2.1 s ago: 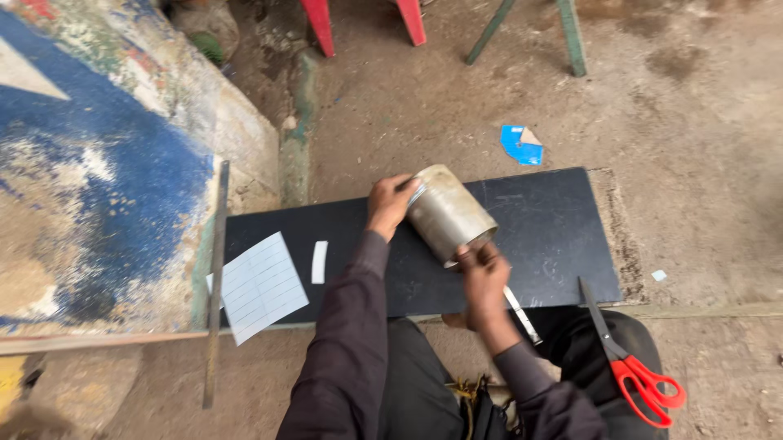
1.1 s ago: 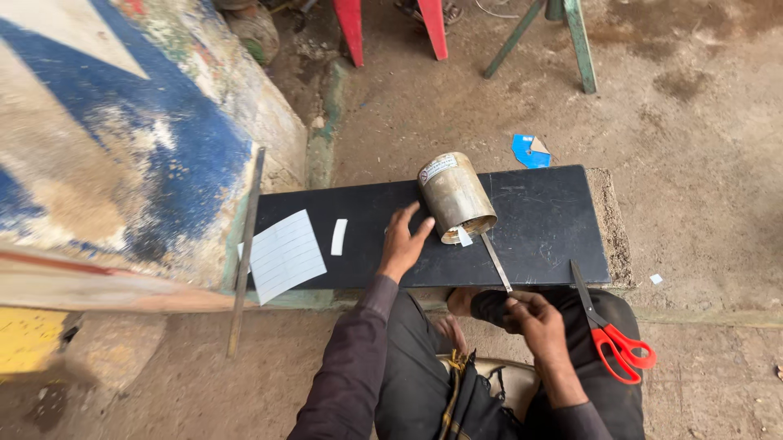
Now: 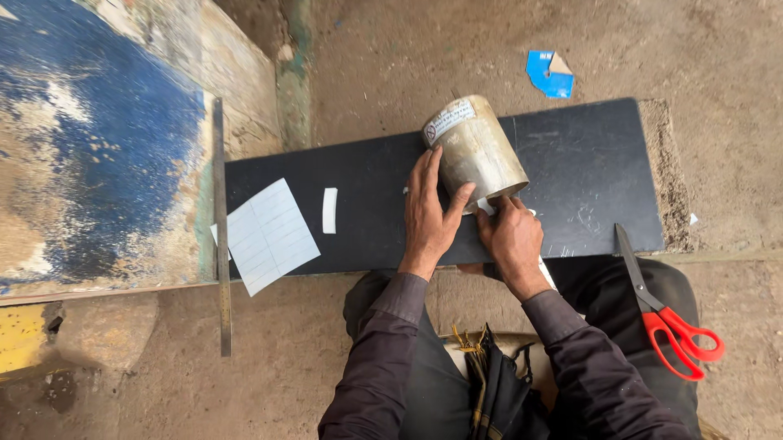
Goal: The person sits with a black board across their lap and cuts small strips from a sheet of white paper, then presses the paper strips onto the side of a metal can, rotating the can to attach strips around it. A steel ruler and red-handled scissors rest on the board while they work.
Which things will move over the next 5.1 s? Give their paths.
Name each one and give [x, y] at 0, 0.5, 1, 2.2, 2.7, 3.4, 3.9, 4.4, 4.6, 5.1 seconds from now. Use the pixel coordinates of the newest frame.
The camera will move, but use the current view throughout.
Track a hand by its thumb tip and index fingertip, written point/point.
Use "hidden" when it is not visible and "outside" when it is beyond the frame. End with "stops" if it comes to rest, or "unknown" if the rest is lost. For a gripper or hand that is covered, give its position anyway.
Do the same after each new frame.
metal can: [475, 152] [476, 150] [476, 150] hidden hidden [482, 227] [486, 223] [495, 206] [491, 190] [490, 176]
right hand: [480, 210]/[494, 201] [480, 204]/[486, 198] [484, 208]/[492, 200] [491, 307]/[496, 292] [506, 329]/[509, 311] [531, 341]/[536, 322] [536, 330]/[540, 310] [510, 262]/[516, 252] [498, 227]/[507, 219] [491, 211]/[500, 205]

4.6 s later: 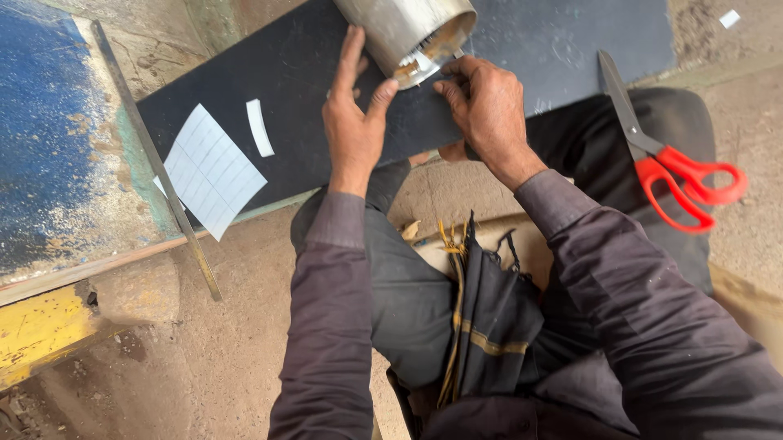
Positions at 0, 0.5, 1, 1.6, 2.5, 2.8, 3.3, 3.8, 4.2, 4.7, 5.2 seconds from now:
metal can: [410, 32] [404, 7] outside outside outside outside outside outside outside outside outside
white paper strip: [423, 62] [426, 60] [429, 57] [444, 48] [443, 49] [440, 50] [436, 53] [436, 54] [433, 59] [428, 71] hidden
left hand: [401, 84]/[359, 31] [400, 81]/[359, 29] [403, 70]/[365, 15] [412, 75]/[399, 30] [402, 84]/[390, 37] [402, 83]/[394, 36] [401, 85]/[392, 38] [402, 81]/[392, 34] [405, 76]/[390, 44] [396, 87]/[402, 32] [404, 85]/[407, 30]
right hand: [433, 84]/[445, 70] [426, 64]/[438, 54] [440, 62]/[448, 51] [467, 49]/[473, 43] [467, 54]/[470, 40] [464, 55]/[467, 38] [461, 60]/[463, 42] [459, 57]/[463, 50] [445, 58]/[452, 47] [432, 56]/[451, 49] [434, 48]/[450, 38]

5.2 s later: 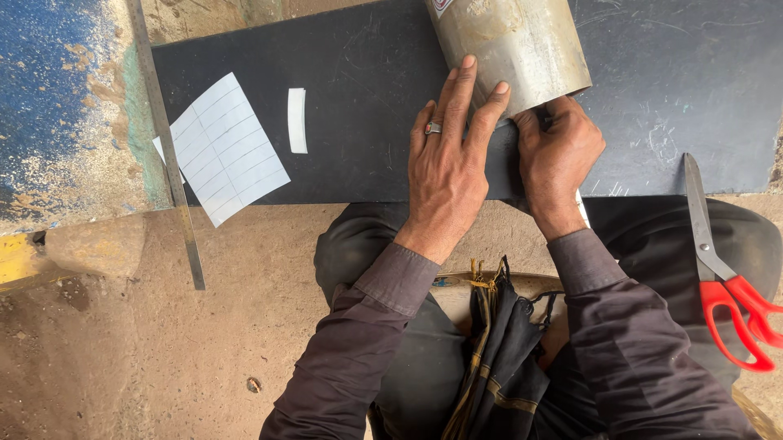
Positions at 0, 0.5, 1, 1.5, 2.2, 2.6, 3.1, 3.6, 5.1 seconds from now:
metal can: [511, 46] [508, 52] [508, 53] [506, 24] stops
white paper strip: [297, 120] [297, 120] [297, 120] [297, 120] [302, 105] [300, 105] [302, 135] [523, 268] [546, 290]
left hand: [473, 136]/[503, 89] [469, 136]/[501, 89] [469, 134]/[500, 91] [436, 118]/[409, 72] [304, 122]/[270, 123] [300, 124]/[285, 130] [303, 137]/[300, 138] [522, 310]/[521, 302] [546, 299]/[541, 280]
right hand: [514, 107]/[535, 101] [518, 101]/[533, 101] [513, 107]/[530, 103] [543, 248]/[548, 237] [515, 265]/[521, 249] [511, 262]/[517, 246] [515, 264]/[521, 247] [551, 281]/[544, 251] [569, 274]/[572, 260]

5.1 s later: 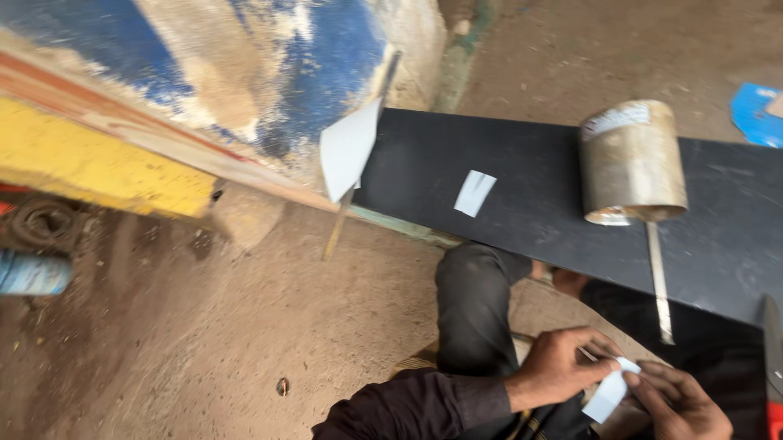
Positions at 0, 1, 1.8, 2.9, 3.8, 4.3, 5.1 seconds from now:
long steel ruler: [362, 159] [366, 134] [408, 155] [409, 166] stops
white paper strip: [611, 390] [616, 375] [609, 382] [627, 384] [629, 383] [627, 383] [617, 401]
white paper strip: [477, 194] [477, 194] [477, 194] [491, 195] [495, 199] stops
white paper strip: [469, 191] [469, 191] [469, 191] [492, 175] [504, 197] [522, 173] [549, 202]
left hand: [613, 368]/[612, 355] [355, 204]/[324, 201] [387, 237]/[356, 222] [504, 194]/[490, 178] [508, 177]/[485, 164] [523, 175]/[509, 167] [618, 374]/[616, 365]
right hand: [638, 381]/[643, 370] [634, 349]/[650, 353] [637, 368]/[642, 355] [653, 374]/[656, 359] [655, 373]/[656, 359] [652, 374]/[653, 359] [632, 389]/[638, 369]

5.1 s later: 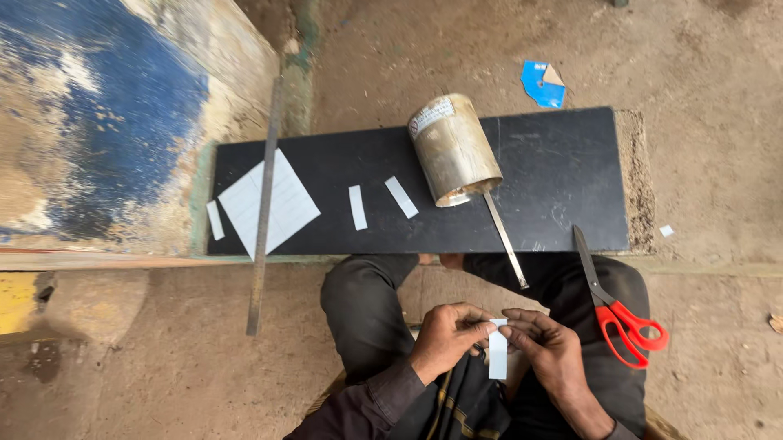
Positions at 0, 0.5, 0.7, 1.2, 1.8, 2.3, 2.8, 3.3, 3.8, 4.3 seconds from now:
left hand: [493, 327]/[491, 319] [499, 334]/[501, 327] [498, 332]/[500, 325] [501, 332]/[501, 324] [502, 327]/[500, 323] [503, 330]/[503, 326] [505, 331]/[503, 327] [503, 330]/[502, 327] [503, 331]/[504, 332] [487, 313]/[491, 313]
right hand: [510, 333]/[509, 315] [513, 339]/[511, 330] [513, 339]/[513, 325] [513, 341]/[514, 331] [518, 335]/[518, 325] [518, 338]/[518, 328] [519, 340]/[519, 329] [515, 342]/[516, 327] [516, 339]/[515, 332] [516, 332]/[510, 321]

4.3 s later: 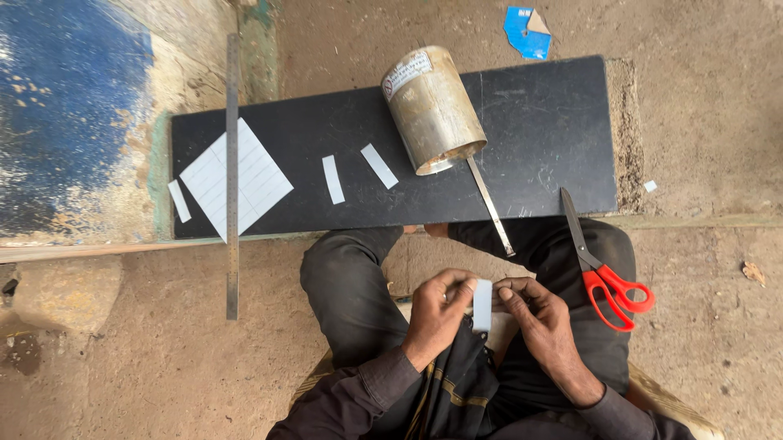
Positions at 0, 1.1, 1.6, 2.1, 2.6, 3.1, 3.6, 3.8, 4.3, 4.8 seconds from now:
white paper strip: [482, 306] [491, 318] [494, 323] [493, 313] [486, 316] [490, 319] [485, 318] [491, 319] [493, 320] [487, 314]
left hand: [473, 282]/[477, 281] [485, 294]/[486, 294] stops

